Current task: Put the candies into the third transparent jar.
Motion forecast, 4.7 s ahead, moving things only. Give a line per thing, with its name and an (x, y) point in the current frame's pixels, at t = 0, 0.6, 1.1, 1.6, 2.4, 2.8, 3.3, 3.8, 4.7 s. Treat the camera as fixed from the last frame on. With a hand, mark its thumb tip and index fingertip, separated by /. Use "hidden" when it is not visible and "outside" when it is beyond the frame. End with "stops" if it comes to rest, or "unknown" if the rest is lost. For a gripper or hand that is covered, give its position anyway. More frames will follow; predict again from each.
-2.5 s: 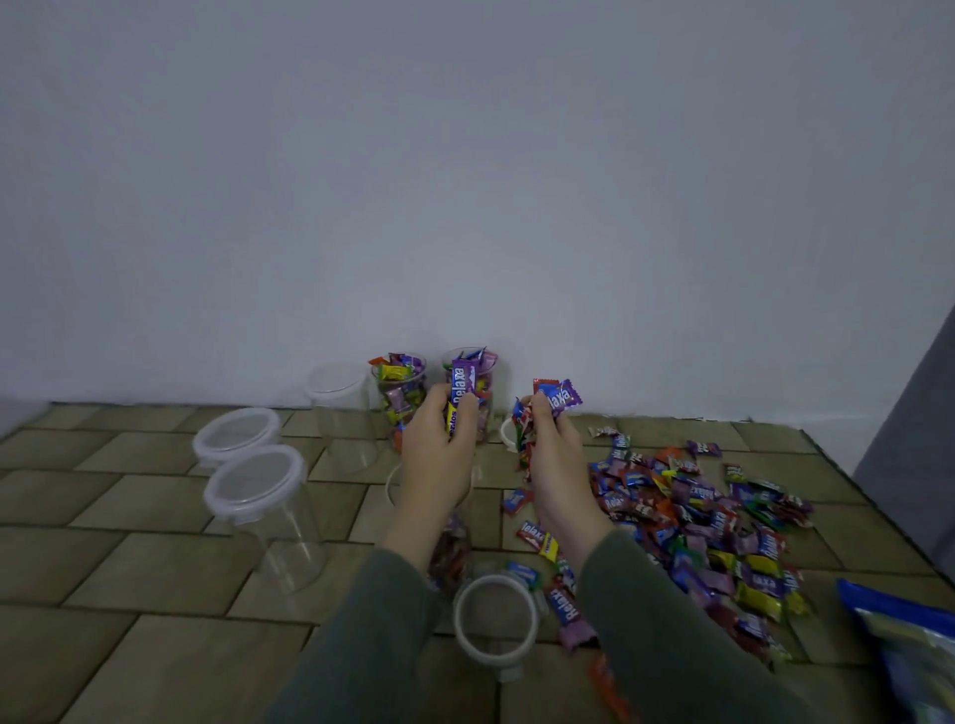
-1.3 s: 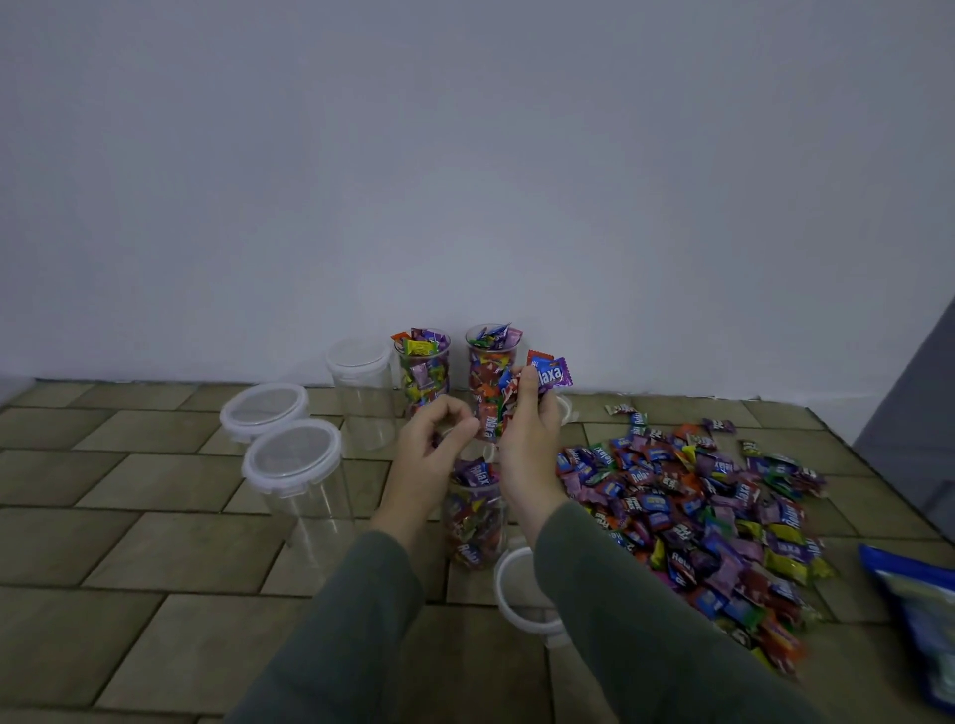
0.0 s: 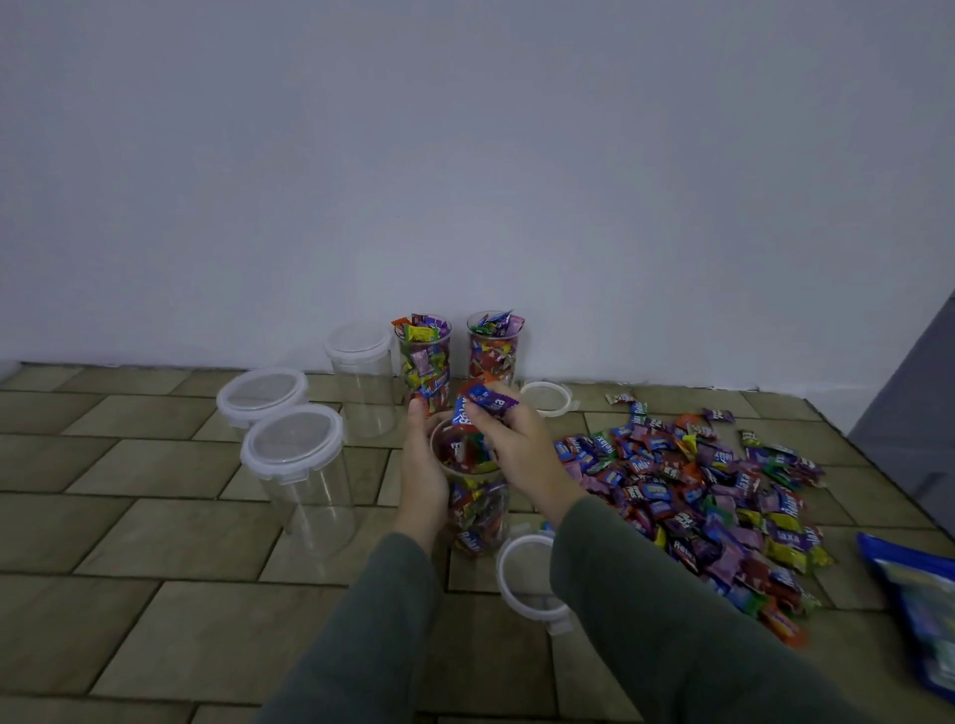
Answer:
handful of wrapped candies: (482, 406) (475, 436) (464, 441) (460, 452) (481, 456) stops
handful of wrapped candies: hidden hidden hidden hidden hidden hidden hidden (573, 438) (590, 382)
handful of wrapped candies: hidden hidden hidden hidden hidden hidden hidden (607, 429) (663, 383)
left hand: (419, 399)/(473, 413) (420, 399)/(476, 416) (422, 400)/(472, 407) (419, 402)/(480, 417) (473, 403)/(483, 394) (629, 450)/(620, 424) (614, 442)/(578, 427) (564, 433)/(558, 425) (594, 374)/(585, 372)
right hand: (461, 397)/(456, 403) (462, 438)/(461, 410) (459, 441)/(444, 409) (461, 451)/(451, 439) (537, 420)/(535, 409) (620, 461)/(616, 456) (617, 430)/(617, 396) (597, 415)/(592, 403) (659, 347)/(662, 373)

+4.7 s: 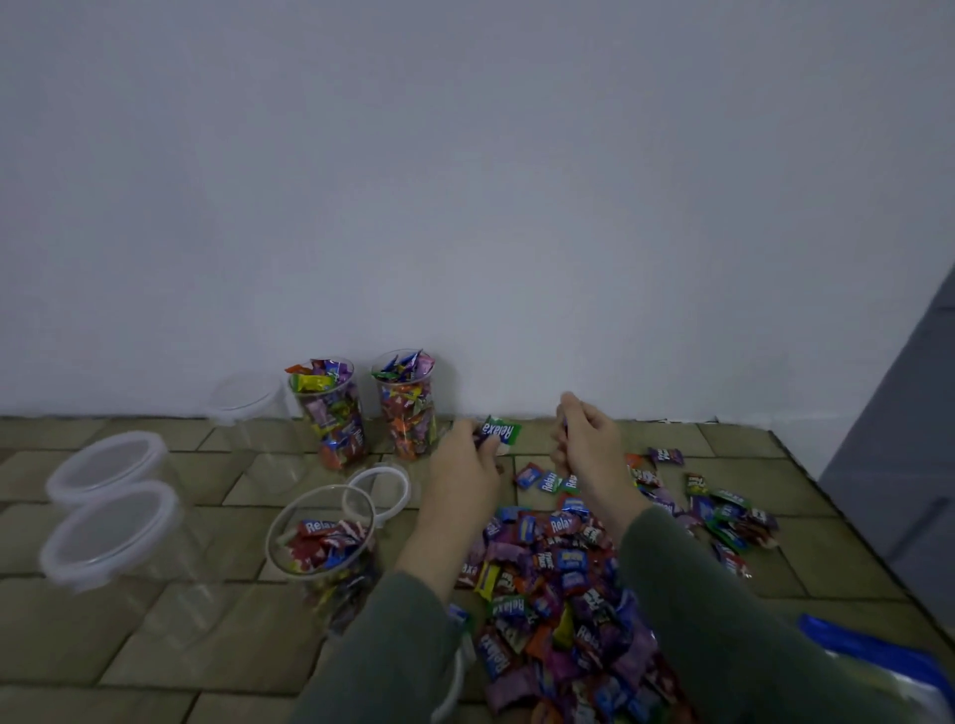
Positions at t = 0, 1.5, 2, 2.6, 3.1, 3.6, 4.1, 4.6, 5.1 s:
handful of wrapped candies: (491, 434) (309, 540) hidden hidden hidden hidden hidden hidden hidden
handful of wrapped candies: (567, 437) (372, 468) (309, 509) (300, 533) (307, 530) (315, 536) (306, 535) (316, 535) (316, 535)
left hand: (486, 429)/(481, 425) (275, 491)/(305, 470) (256, 488)/(325, 484) (256, 489)/(327, 484) (254, 491)/(323, 485) (260, 492)/(322, 487) (259, 495)/(323, 490) (271, 487)/(314, 482) (478, 561)/(483, 527)
right hand: (564, 394)/(565, 426) (392, 422)/(355, 451) (308, 430)/(309, 466) (295, 519)/(316, 495) (304, 529)/(302, 511) (334, 533)/(301, 501) (299, 546)/(291, 524) (374, 486)/(372, 469) (513, 542)/(507, 525)

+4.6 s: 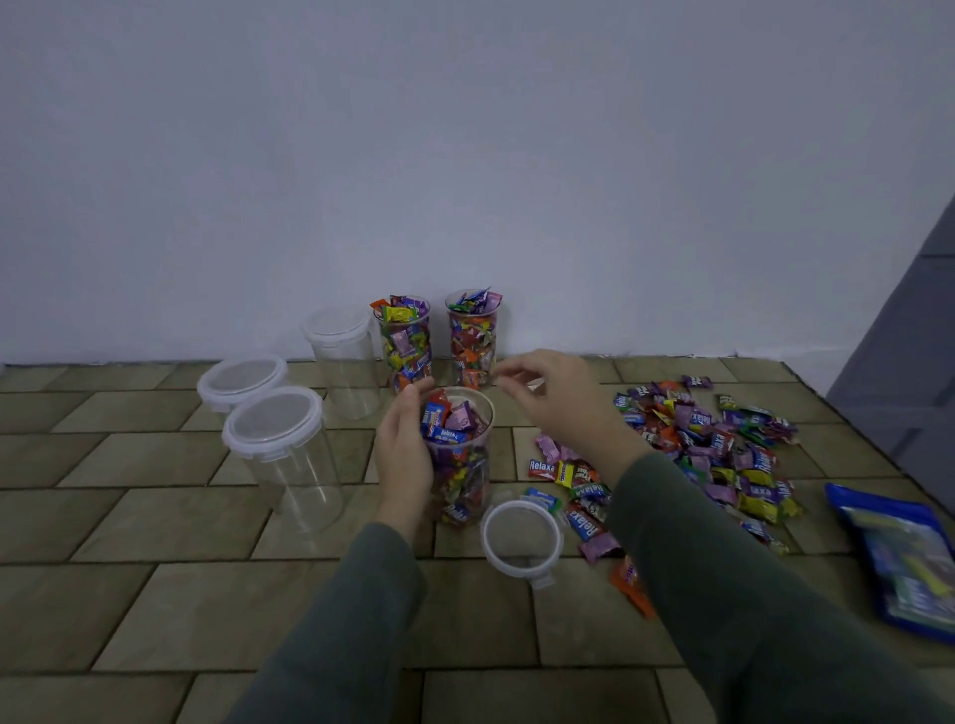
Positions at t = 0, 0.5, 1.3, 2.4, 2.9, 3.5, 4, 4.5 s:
handful of wrapped candies: hidden hidden (546, 434) (470, 364) (438, 413) (438, 424) hidden hidden
handful of wrapped candies: hidden hidden (588, 434) (533, 335) (495, 355) (447, 407) (443, 416) hidden
left hand: (411, 382)/(438, 382) (578, 442)/(575, 420) (547, 454)/(544, 442) (463, 359)/(480, 341) (473, 408)/(448, 372) (489, 451)/(442, 387) (485, 449)/(441, 391) (495, 459)/(436, 383)
right hand: (499, 378)/(492, 367) (590, 441)/(579, 430) (594, 433)/(577, 417) (522, 330)/(518, 328) (482, 351)/(482, 343) (456, 402)/(455, 380) (438, 415)/(431, 386) (520, 507)/(519, 496)

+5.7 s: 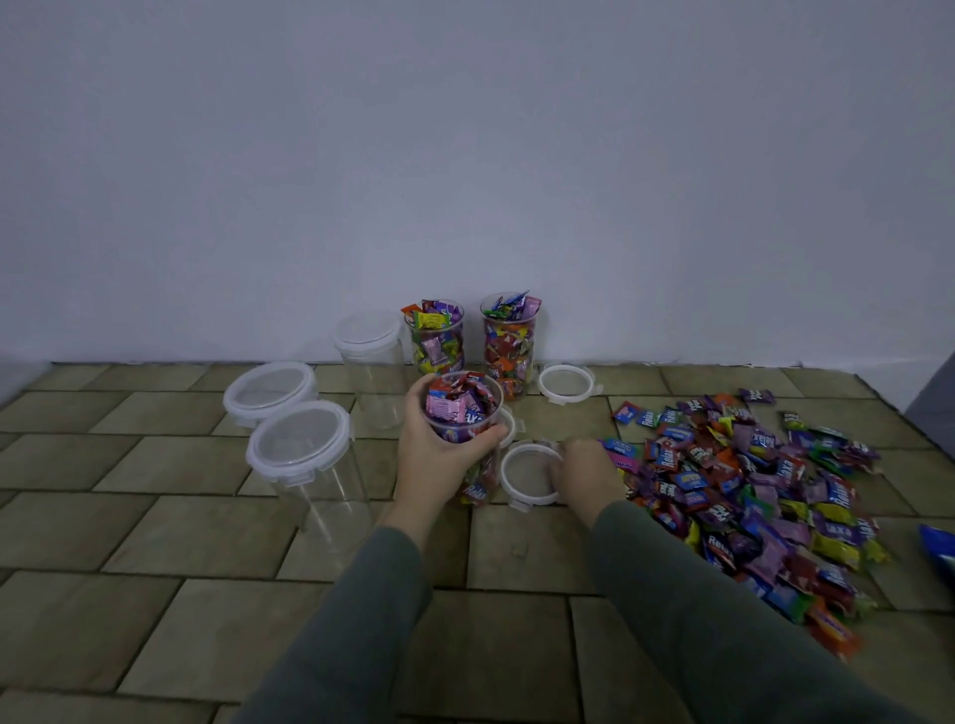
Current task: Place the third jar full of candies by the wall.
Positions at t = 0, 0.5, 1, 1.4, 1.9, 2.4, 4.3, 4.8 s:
round white-rimmed lid: (533, 472) (552, 462) stops
clear plastic jar: (316, 481) (308, 481) (350, 482) (474, 524) (551, 512) (542, 505) hidden hidden
round white-rimmed lid: (298, 439) (292, 444) (343, 445) (473, 481) (551, 462) (546, 458) (595, 456) (586, 460)
left hand: (510, 432)/(442, 378) (400, 417)/(362, 395) (383, 465)/(344, 427) (509, 514)/(476, 457) (600, 498)/(545, 434) (602, 522)/(532, 470) unknown
right hand: (560, 457)/(563, 457) (474, 562)/(469, 534) (472, 581)/(462, 523) (531, 574)/(543, 516) (582, 568)/(590, 511) (622, 471)/(608, 497) (528, 498)/(503, 446) unknown

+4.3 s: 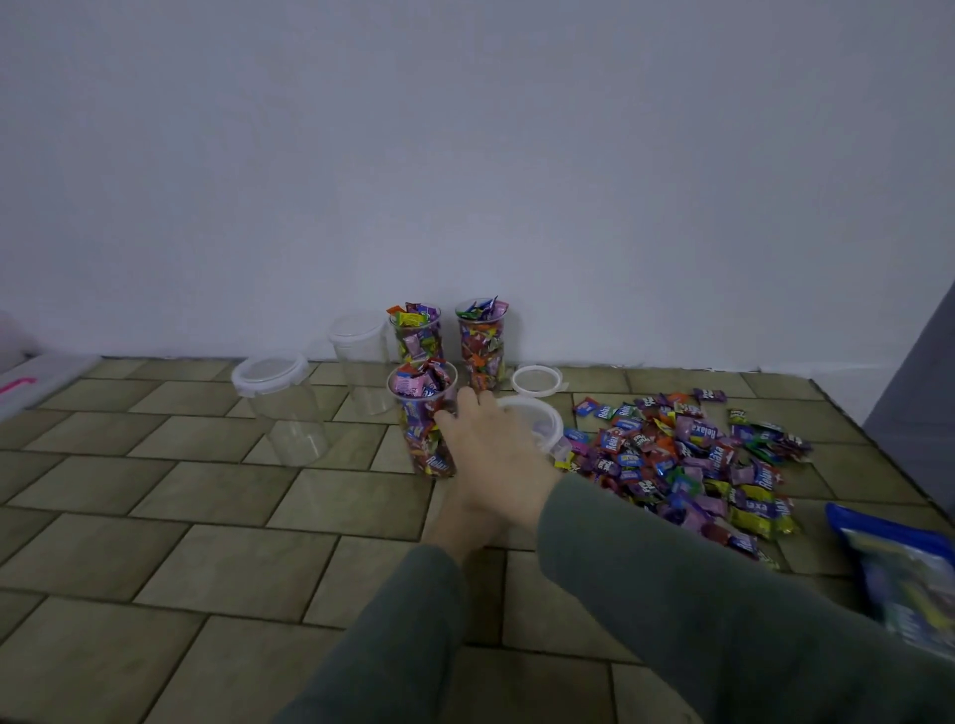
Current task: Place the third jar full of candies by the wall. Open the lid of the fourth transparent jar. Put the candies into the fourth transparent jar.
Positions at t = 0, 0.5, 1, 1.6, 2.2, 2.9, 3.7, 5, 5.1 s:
clear plastic jar: hidden hidden (500, 468) (436, 475) (429, 482) (426, 465) stops
round white-rimmed lid: (522, 424) (512, 425) (500, 425) (520, 535) (513, 557) (531, 526) stops

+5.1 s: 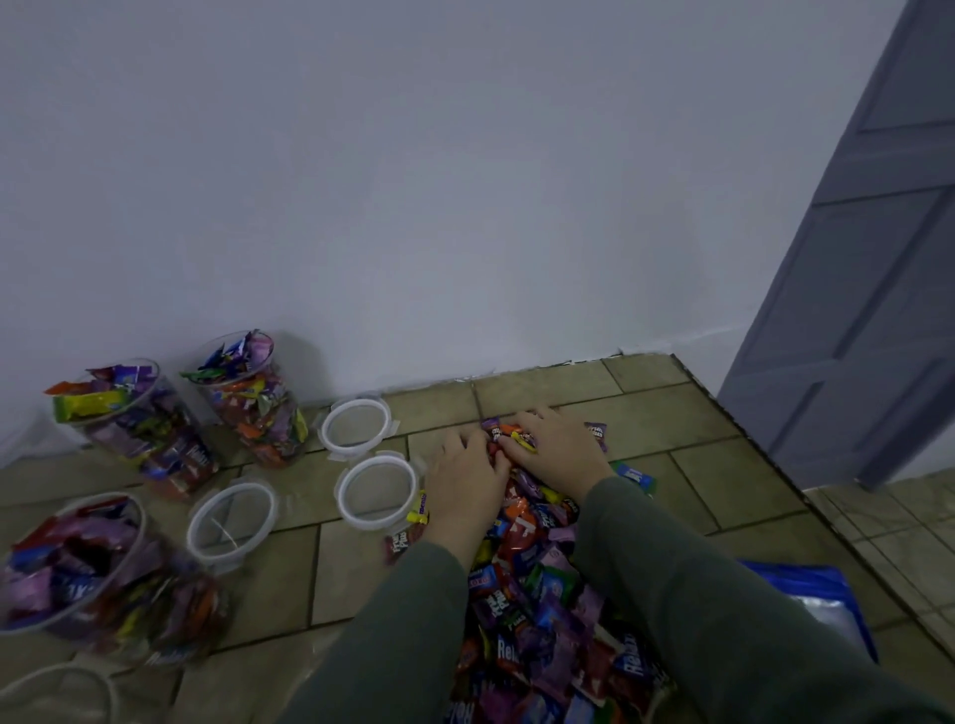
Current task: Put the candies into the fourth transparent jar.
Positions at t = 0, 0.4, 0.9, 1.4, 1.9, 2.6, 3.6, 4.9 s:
handful of wrapped candies: (475, 448) (469, 444) (443, 463) (372, 501) (20, 579) (4, 615) (57, 660) outside
handful of wrapped candies: (522, 437) (514, 424) (523, 453) (533, 482) (356, 552) (177, 572) (207, 566) (190, 566)
left hand: (498, 447)/(485, 442) (471, 432)/(462, 442) (429, 461)/(426, 460) (358, 510)/(370, 512) outside outside (33, 658)/(28, 663) outside/(106, 621)
right hand: (500, 435)/(507, 427) (494, 416)/(508, 433) (507, 429)/(491, 453) (532, 455)/(535, 447) (357, 479)/(336, 499) (163, 502)/(139, 530) (216, 497)/(193, 526) (174, 495)/(159, 509)

